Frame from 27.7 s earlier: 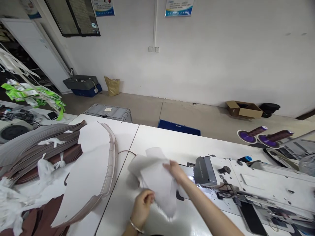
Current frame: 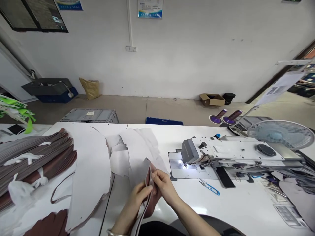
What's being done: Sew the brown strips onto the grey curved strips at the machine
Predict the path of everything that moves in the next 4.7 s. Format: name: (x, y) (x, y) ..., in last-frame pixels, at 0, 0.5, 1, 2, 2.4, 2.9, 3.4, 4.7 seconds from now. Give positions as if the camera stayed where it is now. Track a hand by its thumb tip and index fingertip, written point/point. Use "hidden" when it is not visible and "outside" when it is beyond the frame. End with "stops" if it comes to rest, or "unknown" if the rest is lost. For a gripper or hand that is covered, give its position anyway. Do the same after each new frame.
large curved grey and brown fabric panel: (144, 200) (56, 182) (98, 172) (139, 163) stops
small brown and grey fabric piece: (154, 193) (164, 173) (157, 169) (163, 169) stops
large curved grey and brown fabric panel: (90, 172) (90, 172) (90, 172) (86, 166) (84, 164) (72, 161) (67, 175) (50, 162)
left hand: (152, 186)/(154, 191) (75, 144)/(78, 141) unknown
right hand: (150, 173)/(153, 182) (165, 163)/(170, 169) (150, 165)/(151, 168) (103, 171)/(106, 168) (109, 169)/(106, 169) (82, 190)/(79, 190) (108, 167)/(107, 161) (108, 165)/(108, 161)

